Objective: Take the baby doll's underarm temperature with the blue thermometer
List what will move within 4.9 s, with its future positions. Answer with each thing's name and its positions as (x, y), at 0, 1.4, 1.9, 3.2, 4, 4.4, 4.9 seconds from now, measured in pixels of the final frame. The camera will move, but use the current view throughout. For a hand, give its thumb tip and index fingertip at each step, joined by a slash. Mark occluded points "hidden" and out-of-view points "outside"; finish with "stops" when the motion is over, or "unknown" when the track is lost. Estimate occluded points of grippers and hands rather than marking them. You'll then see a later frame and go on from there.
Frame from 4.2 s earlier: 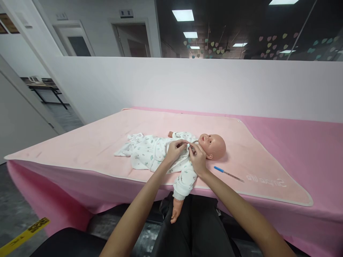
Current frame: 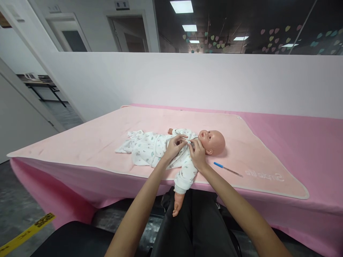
left hand: (188, 142)/(187, 137) (187, 143)/(190, 139) (178, 151)/(180, 146) (177, 151)/(179, 150) (177, 151)/(175, 153) (168, 146)/(166, 153) (178, 149)/(178, 149)
right hand: (189, 144)/(188, 141) (192, 144)/(189, 141) (184, 150)/(176, 145) (181, 149)/(179, 149) stops

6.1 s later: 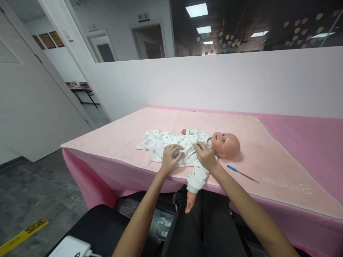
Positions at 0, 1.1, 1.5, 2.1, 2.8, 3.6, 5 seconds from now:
left hand: (184, 152)/(185, 151) (176, 150)/(180, 147) (181, 153)/(183, 150) (181, 152)/(182, 150) (169, 149)/(169, 155) (176, 146)/(176, 146) (174, 146)/(175, 147)
right hand: (197, 148)/(192, 146) (182, 150)/(182, 151) (184, 150)/(183, 152) (185, 150)/(184, 151) (186, 148)/(185, 150) (253, 180)/(254, 176) (226, 163)/(237, 170)

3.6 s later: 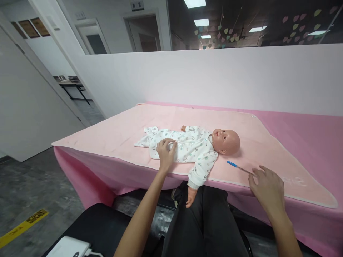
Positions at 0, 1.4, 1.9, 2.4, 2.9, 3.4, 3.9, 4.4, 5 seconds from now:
blue thermometer: (242, 168) hidden (263, 120) (245, 125) (229, 130) (210, 139) (257, 99) (213, 138) (273, 113)
right hand: (252, 174)/(252, 170) (227, 158)/(238, 165) (221, 140)/(213, 147) unknown

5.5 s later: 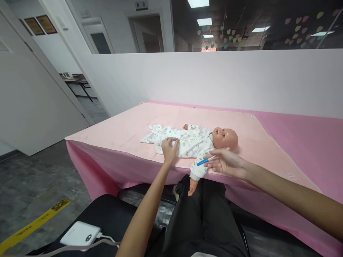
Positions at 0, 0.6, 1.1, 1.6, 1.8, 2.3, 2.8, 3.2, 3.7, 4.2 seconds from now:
blue thermometer: (210, 159) (230, 142) (245, 128) (229, 160) (233, 161) stops
left hand: (177, 140)/(178, 142) (177, 140)/(177, 141) (177, 140)/(177, 141) (204, 138)/(206, 134) (206, 140)/(207, 138) (203, 139)/(204, 137) (202, 137)/(203, 137) (202, 138)/(202, 137) (202, 138)/(202, 138) (200, 141)/(201, 141)

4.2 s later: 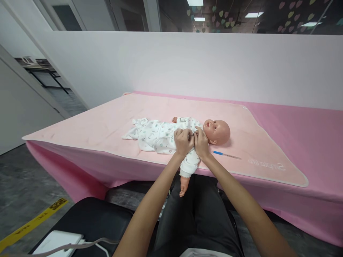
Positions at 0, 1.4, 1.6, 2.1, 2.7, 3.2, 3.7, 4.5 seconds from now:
left hand: (190, 135)/(192, 135) (181, 133)/(183, 133) (180, 133)/(182, 134) (173, 133)/(176, 131) (166, 138)/(171, 139) stops
right hand: (196, 133)/(194, 129) (185, 135)/(182, 134) (185, 135)/(182, 133) (187, 133)/(185, 135) (173, 140)/(171, 139) (173, 140)/(171, 139) (176, 138)/(174, 137) (176, 138)/(173, 134)

